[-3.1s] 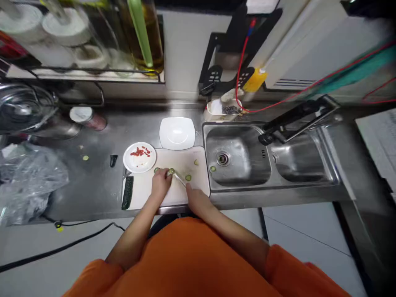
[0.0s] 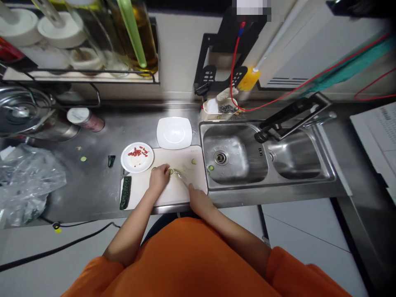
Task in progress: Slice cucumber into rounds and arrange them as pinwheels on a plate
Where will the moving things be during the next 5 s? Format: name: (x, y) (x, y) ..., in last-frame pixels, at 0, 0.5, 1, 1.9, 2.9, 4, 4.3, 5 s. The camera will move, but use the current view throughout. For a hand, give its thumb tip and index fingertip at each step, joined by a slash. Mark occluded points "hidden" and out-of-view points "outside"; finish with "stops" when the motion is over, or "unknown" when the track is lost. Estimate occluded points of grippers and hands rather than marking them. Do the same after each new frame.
black-handled kitchen knife: (185, 182) (181, 181) (180, 181) (184, 186) (185, 187) (198, 171) (198, 193) (198, 193)
round cucumber slice: (171, 172) (170, 172) (170, 171) (170, 171) (155, 170) hidden hidden hidden
left hand: (168, 171)/(170, 169) (168, 174)/(170, 170) (169, 174)/(170, 170) (168, 174)/(170, 171) (152, 172)/(153, 171) (155, 167)/(156, 165) (159, 151)/(158, 147) (161, 147)/(160, 146)
right hand: (195, 197)/(189, 188) (193, 196)/(187, 189) (192, 194)/(186, 189) (197, 201)/(190, 195) (199, 200)/(191, 194) (197, 187)/(195, 174) (196, 165)/(195, 162) (194, 139)/(191, 140)

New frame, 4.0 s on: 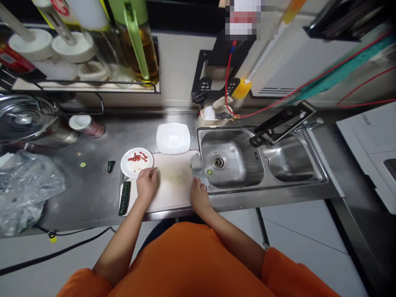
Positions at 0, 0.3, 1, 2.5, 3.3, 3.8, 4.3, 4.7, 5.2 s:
white square plate: (173, 139) (173, 139) (174, 140) (176, 169) stops
round cucumber slice: hidden hidden hidden (154, 175) (155, 174) (172, 174) (175, 169) (177, 160) (176, 155)
left hand: (155, 172)/(156, 169) (159, 156)/(157, 152) (161, 152)/(159, 151) (154, 176)/(152, 173) (154, 177)/(154, 177) (171, 172)/(171, 173) unknown
right hand: (196, 191)/(194, 178) (195, 169)/(194, 166) (193, 144)/(190, 145) (194, 177)/(192, 171) (190, 179)/(187, 175) (174, 172)/(172, 173) (177, 168)/(176, 169) (180, 160)/(178, 163) (180, 155)/(178, 158)

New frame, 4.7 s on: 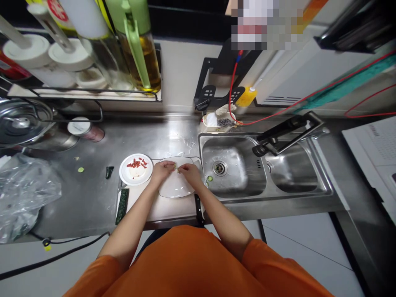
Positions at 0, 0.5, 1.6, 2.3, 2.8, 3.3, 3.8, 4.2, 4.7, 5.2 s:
round cucumber slice: hidden hidden (153, 182) (153, 182) (153, 182) (153, 182) (153, 182) (171, 181) (178, 180) (177, 164)
left hand: (175, 166)/(174, 164) (173, 159)/(175, 159) (174, 168)/(177, 162) (176, 170)/(177, 161) (154, 174)/(156, 168) (151, 185)/(151, 181) (153, 184)/(151, 184) (171, 181)/(168, 180) (177, 176)/(181, 179) (177, 165)/(175, 164)
right hand: (180, 168)/(178, 170) (180, 162)/(178, 165) (179, 174)/(176, 166) (179, 175)/(175, 166) (182, 176)/(179, 169) (181, 186)/(179, 179) (178, 187)/(175, 183) (173, 179)/(171, 179) (181, 176)/(179, 179) (181, 164)/(179, 165)

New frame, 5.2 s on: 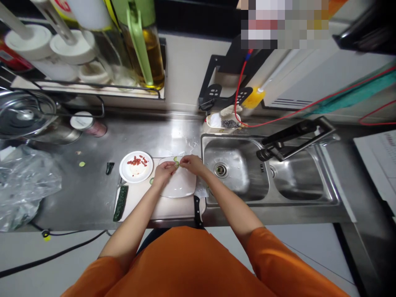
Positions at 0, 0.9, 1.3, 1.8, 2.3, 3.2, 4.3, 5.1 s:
round cucumber slice: (152, 181) (152, 181) (152, 181) (152, 181) (152, 181) (152, 181) (171, 183) (185, 180)
left hand: (178, 165)/(175, 164) (173, 163)/(173, 161) (174, 163)/(174, 162) (173, 163)/(175, 163) (173, 163)/(175, 163) (152, 182)/(150, 179) (171, 183)/(168, 182) unknown
right hand: (181, 164)/(180, 165) (179, 158)/(179, 160) (179, 158)/(179, 160) (179, 158)/(179, 160) (180, 159)/(180, 161) (182, 184)/(181, 186) (174, 181)/(172, 181) (187, 178)/(186, 180)

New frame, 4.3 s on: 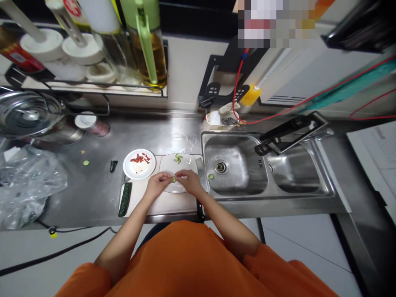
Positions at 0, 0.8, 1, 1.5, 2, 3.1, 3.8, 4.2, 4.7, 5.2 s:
round cucumber slice: (174, 178) (188, 175) (190, 173) (191, 171) stops
round cucumber slice: hidden (156, 177) (156, 177) (156, 177) (156, 177) (156, 177) (156, 177) (156, 177) (155, 177) (181, 182)
right hand: (177, 177)/(175, 176) (190, 173)/(189, 175) (193, 171)/(192, 173) (195, 168)/(194, 169) (195, 167)/(194, 168) (197, 178)/(194, 170) (196, 182)/(193, 175) (191, 186)/(189, 178) (186, 185)/(184, 182) (182, 180)/(181, 181)

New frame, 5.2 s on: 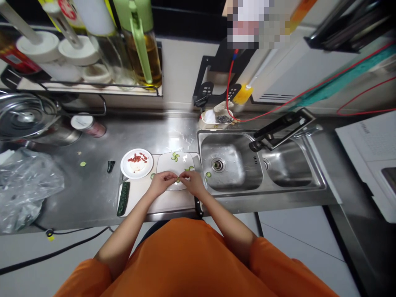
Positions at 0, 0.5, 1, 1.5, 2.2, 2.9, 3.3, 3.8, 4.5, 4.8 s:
round cucumber slice: (178, 179) (187, 180) (190, 170) stops
left hand: (177, 177)/(176, 177) (185, 176)/(187, 179) (187, 170)/(187, 167) (186, 166)/(188, 165) (187, 166)/(189, 165) (187, 166)/(187, 165) (187, 165)/(188, 166) (179, 163)/(180, 163) (152, 179)/(152, 175) (152, 179)/(152, 176)
right hand: (179, 177)/(178, 179) (189, 178)/(188, 180) (193, 172)/(191, 172) (194, 169)/(193, 171) (193, 168)/(193, 170) (192, 170)/(192, 170) (193, 170)/(192, 172) (195, 173)/(193, 174) (181, 184)/(181, 186) (181, 185)/(181, 187)

